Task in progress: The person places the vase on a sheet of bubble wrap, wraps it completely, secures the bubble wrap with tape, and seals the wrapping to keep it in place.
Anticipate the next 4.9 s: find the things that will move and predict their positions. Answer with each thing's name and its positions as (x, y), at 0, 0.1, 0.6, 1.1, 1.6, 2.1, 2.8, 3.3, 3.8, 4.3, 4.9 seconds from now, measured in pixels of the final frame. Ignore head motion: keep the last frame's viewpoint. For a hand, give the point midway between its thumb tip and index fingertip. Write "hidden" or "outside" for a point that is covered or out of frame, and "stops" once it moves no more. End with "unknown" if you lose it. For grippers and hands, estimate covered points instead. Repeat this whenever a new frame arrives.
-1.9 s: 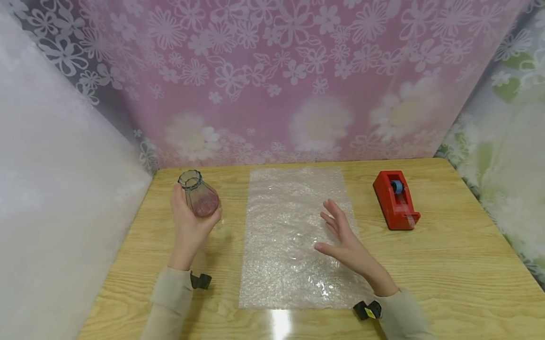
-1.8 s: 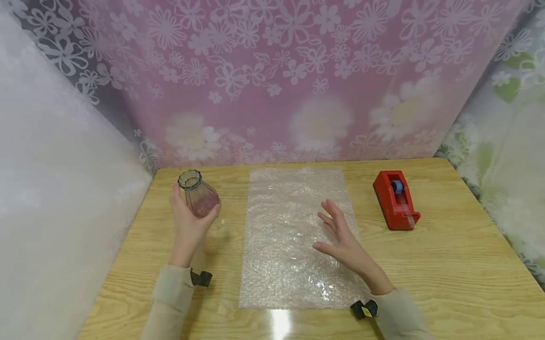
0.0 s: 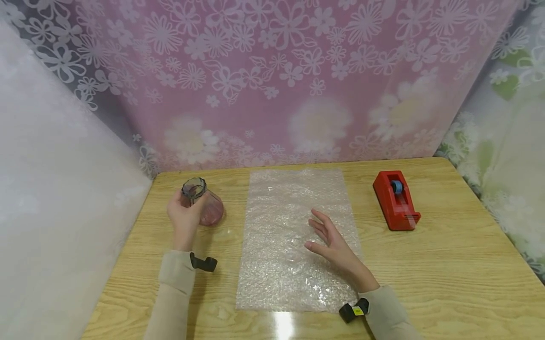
blue and purple glass vase: (205, 203) (205, 203) (211, 205) (238, 215) (263, 226) (278, 230) (293, 233) (297, 233) (298, 237) (301, 245) (302, 253)
left hand: (209, 188) (209, 188) (216, 191) (242, 198) (269, 208) (281, 212) (295, 216) (292, 213) (288, 223) (285, 235) (284, 243)
right hand: (315, 226) (315, 226) (314, 226) (314, 226) (309, 232) (303, 238) (305, 238) (311, 237) (317, 239) (324, 246) (324, 253)

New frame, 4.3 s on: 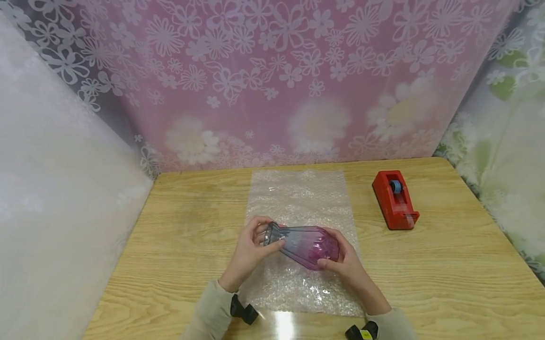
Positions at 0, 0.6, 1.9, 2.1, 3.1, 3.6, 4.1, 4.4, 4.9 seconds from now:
left hand: (285, 234) (284, 242) (282, 242) (282, 242) (284, 247) (285, 249) stops

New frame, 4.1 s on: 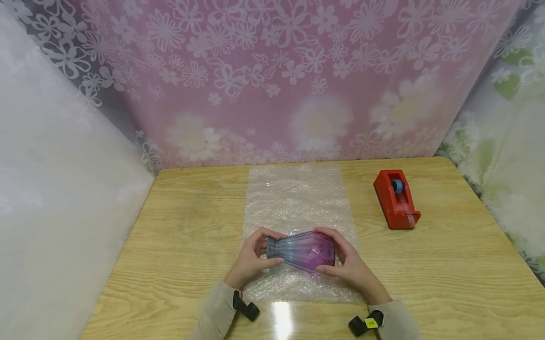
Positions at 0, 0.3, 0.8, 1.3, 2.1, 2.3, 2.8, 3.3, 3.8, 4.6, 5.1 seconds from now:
left hand: (286, 248) (287, 249) (288, 249) (288, 249) (305, 276) (303, 291) (302, 292) (307, 293) (307, 285) (312, 270) (318, 257)

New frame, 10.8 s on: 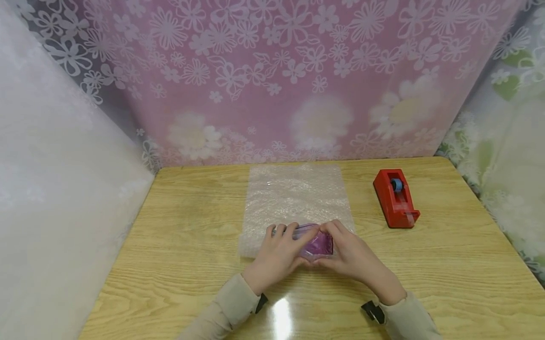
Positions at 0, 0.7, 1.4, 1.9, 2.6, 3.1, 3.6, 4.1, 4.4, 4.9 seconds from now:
blue and purple glass vase: (301, 239) (302, 236) (302, 235) (301, 235) (301, 235) (301, 235) (300, 234) (300, 232) stops
left hand: (320, 246) (317, 240) (320, 243) (320, 247) (319, 244) (320, 241) (319, 236) (318, 231) (319, 228) (321, 221)

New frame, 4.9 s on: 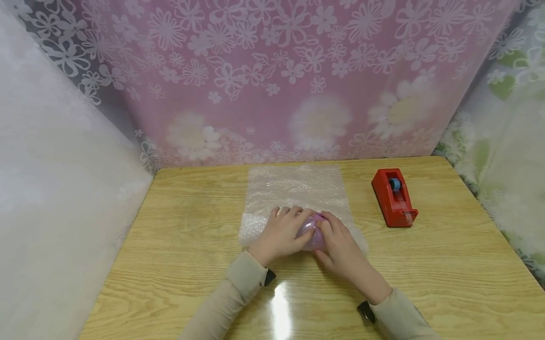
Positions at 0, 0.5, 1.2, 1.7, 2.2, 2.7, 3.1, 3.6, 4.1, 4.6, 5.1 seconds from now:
blue and purple glass vase: (300, 228) (300, 228) (300, 228) (301, 227) (300, 228) (299, 231) (298, 236) (297, 239) stops
clear bubble wrap sheet: (298, 209) (298, 209) (298, 208) (298, 207) (298, 208) (296, 211) (296, 216) (293, 219) (292, 219) (292, 221) (293, 224)
left hand: (320, 220) (317, 229) (317, 233) (317, 226) (316, 224) (315, 231) (315, 239) (315, 243) (313, 245) (314, 247) (315, 250)
right hand: (321, 236) (322, 235) (323, 234) (321, 234) (321, 234) (320, 235) (321, 241) (321, 244) stops

